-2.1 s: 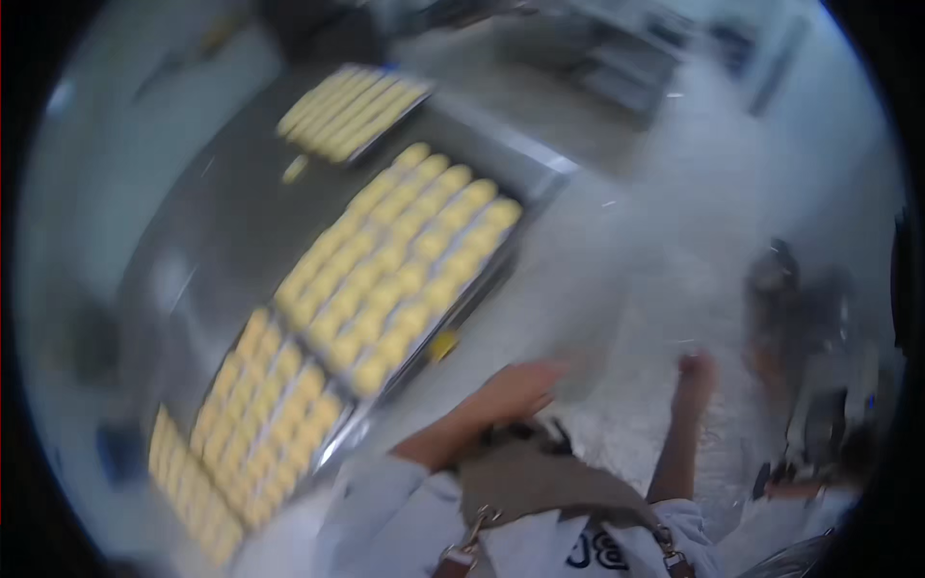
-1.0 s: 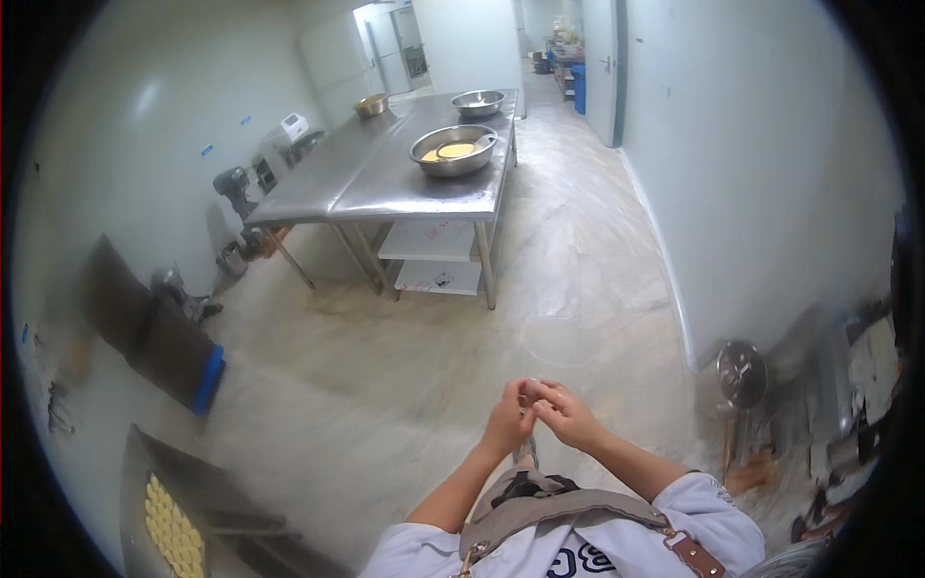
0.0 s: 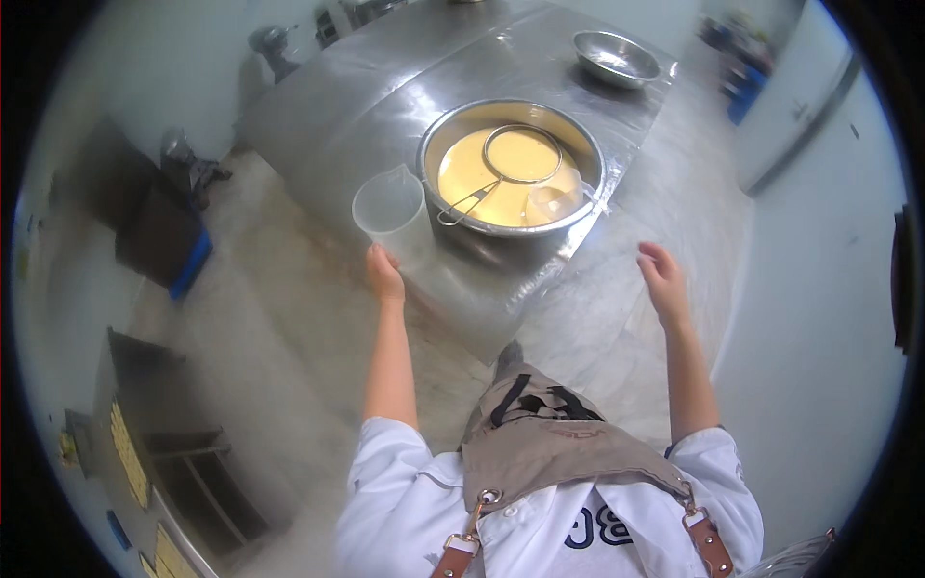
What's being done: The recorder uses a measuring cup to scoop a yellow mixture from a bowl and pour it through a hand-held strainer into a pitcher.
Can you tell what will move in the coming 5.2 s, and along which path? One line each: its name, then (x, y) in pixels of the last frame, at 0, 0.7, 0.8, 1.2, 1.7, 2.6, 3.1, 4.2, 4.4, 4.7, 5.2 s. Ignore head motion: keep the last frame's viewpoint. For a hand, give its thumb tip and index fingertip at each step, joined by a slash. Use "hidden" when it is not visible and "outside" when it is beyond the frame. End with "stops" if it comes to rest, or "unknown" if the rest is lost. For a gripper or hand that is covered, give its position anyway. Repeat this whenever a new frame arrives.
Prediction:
large clear plastic pitcher: (395, 217) (440, 189) stops
metal mesh strainer: (520, 155) (525, 152) (525, 153) (521, 141) (520, 118) (514, 72) (502, 87) (440, 98) (426, 109) (420, 117) (414, 124)
small clear plastic measuring cup: (554, 202) (560, 194) (565, 186) (578, 145) (571, 112) (539, 128) (542, 117) (538, 118) (542, 117) (541, 123) (534, 151)
left hand: (371, 248)/(388, 253) (490, 209)/(474, 201) (490, 209)/(475, 207) (499, 206)/(485, 203) (502, 197)/(492, 183) (519, 176)/(501, 155) (519, 187)/(496, 178) (445, 225)/(433, 224) (424, 242)/(417, 248) (414, 258)/(406, 263) (407, 267)/(387, 262)
right hand: (641, 257)/(641, 244) (584, 190)/(590, 179) (585, 184)/(589, 170) (604, 154)/(601, 136) (589, 124)/(584, 109) (563, 126)/(567, 116) (568, 119)/(569, 113) (566, 118)/(566, 109) (565, 124)/(562, 110) (564, 135)/(557, 125) (558, 140)/(559, 137)

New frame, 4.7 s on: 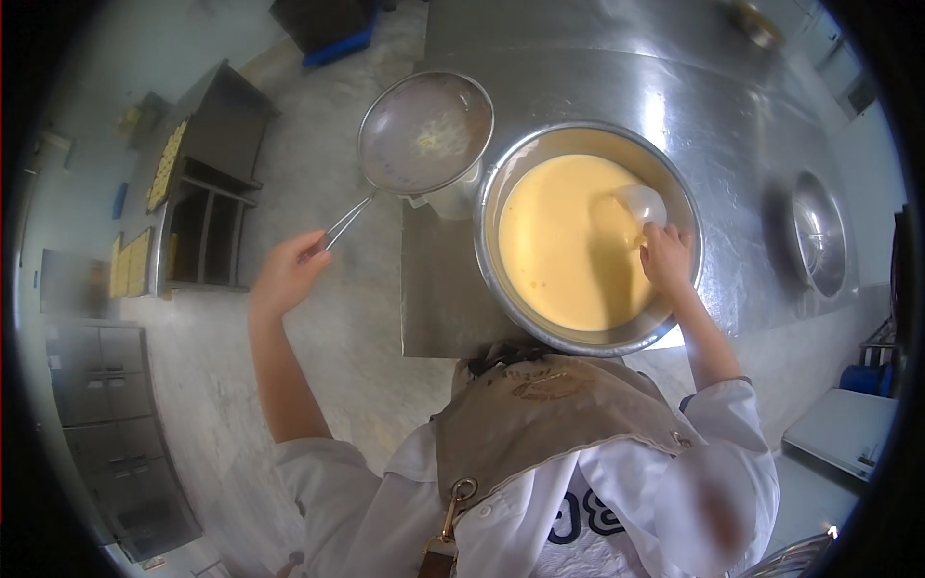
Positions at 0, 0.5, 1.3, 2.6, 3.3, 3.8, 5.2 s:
small clear plastic measuring cup: (634, 215) (602, 232) (632, 196) (447, 100) (445, 100) (447, 100) (447, 93)
left hand: (324, 255)/(314, 256) (322, 255)/(321, 237) (326, 254)/(316, 252) (318, 242)/(314, 238) (319, 242)/(320, 232) stops
right hand: (645, 248)/(648, 234) (635, 246)/(640, 244) (677, 216)/(681, 211) (491, 72)/(496, 71) (485, 69)/(489, 66) (483, 67)/(488, 62) (472, 62)/(479, 53)

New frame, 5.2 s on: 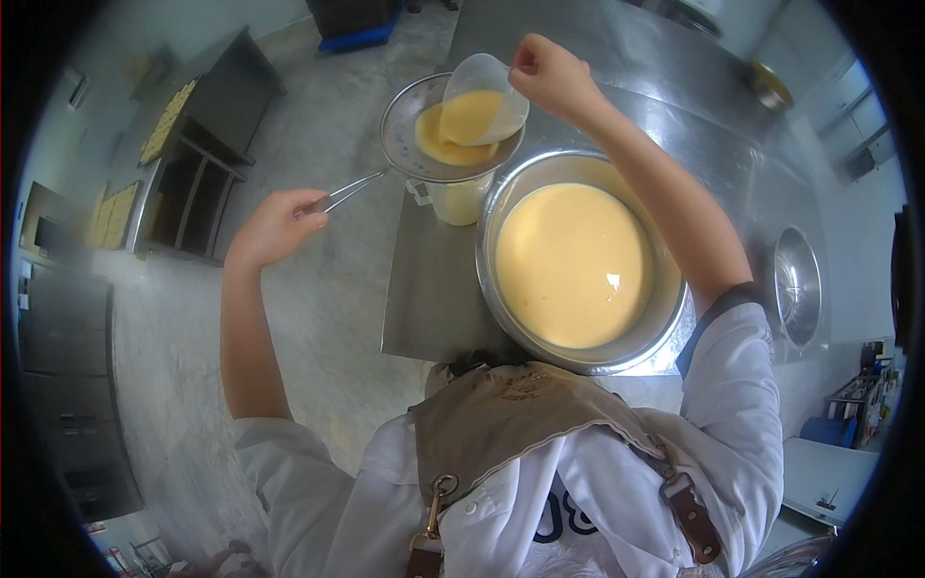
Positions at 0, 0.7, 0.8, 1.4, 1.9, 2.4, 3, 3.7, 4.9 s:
small clear plastic measuring cup: (483, 100) (478, 100) (476, 99) (462, 92) (488, 83) (635, 210) (591, 250) (625, 198) (471, 102)
right hand: (513, 75)/(521, 69) (507, 75)/(508, 66) (505, 75)/(504, 65) (489, 94)/(483, 85) (533, 99)/(532, 88) (664, 221)/(665, 221) (624, 263)/(630, 265) (672, 206)/(680, 206) (515, 78)/(519, 77)

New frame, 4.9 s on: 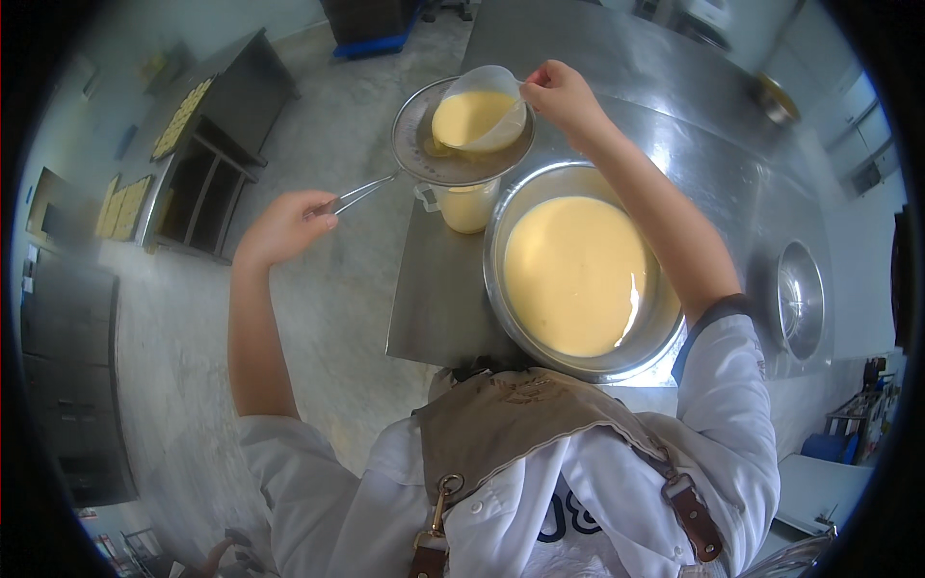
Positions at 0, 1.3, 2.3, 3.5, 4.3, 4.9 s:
right hand: (524, 89)/(528, 88) (523, 83)/(527, 79) (520, 80)/(525, 74) (517, 77)/(521, 72) (510, 78)/(512, 71) (500, 87)/(500, 83)

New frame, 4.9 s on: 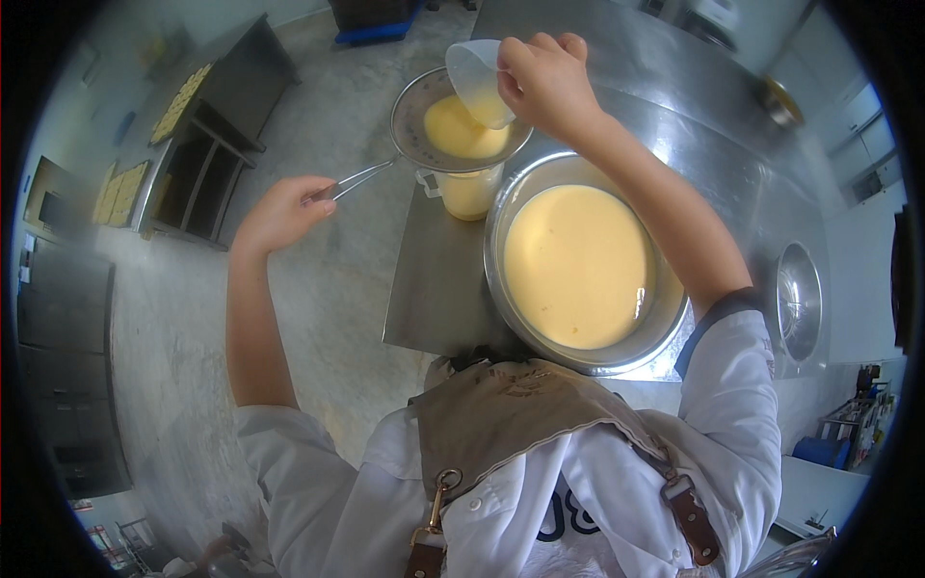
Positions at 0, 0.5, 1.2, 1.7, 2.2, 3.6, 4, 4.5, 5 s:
small clear plastic measuring cup: (481, 82) (461, 90) (637, 196) (606, 236) (584, 251) (486, 95) stops
right hand: (509, 72)/(509, 68) (508, 130)/(503, 129) (676, 210)/(678, 210) (621, 256)/(627, 255) (622, 260)/(628, 261) (528, 77)/(534, 74) (526, 73)/(533, 71) stops

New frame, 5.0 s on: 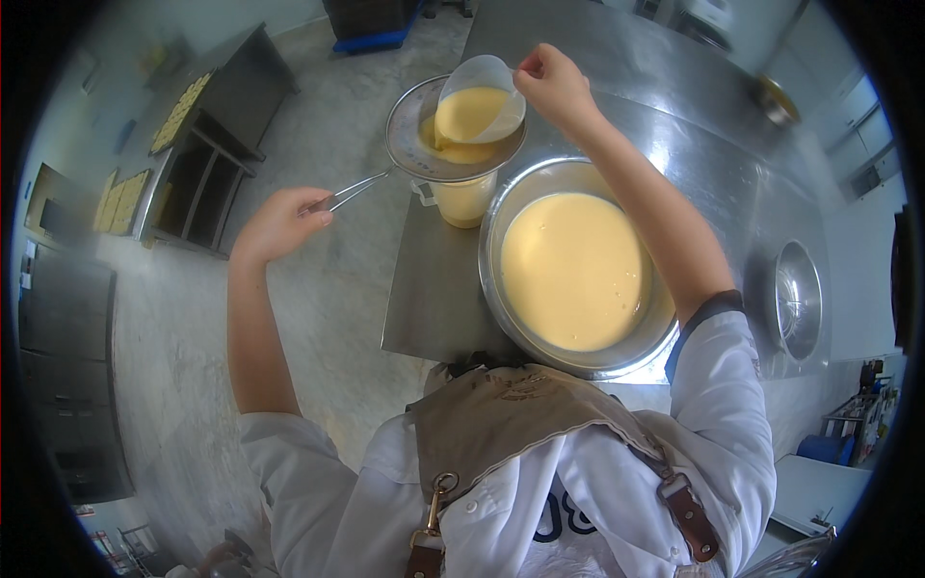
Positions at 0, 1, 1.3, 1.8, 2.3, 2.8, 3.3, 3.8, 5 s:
small clear plastic measuring cup: (480, 101) (483, 98) (482, 98) (481, 96) (479, 95) (476, 93) (464, 82) (529, 72) (568, 266)
right hand: (518, 74)/(523, 72) (515, 73)/(520, 68) (513, 73)/(518, 68) (510, 72)/(515, 67) (509, 72)/(512, 65) (503, 75)/(504, 70) (492, 103)/(490, 96) (583, 73)/(590, 70) (604, 272)/(610, 274)

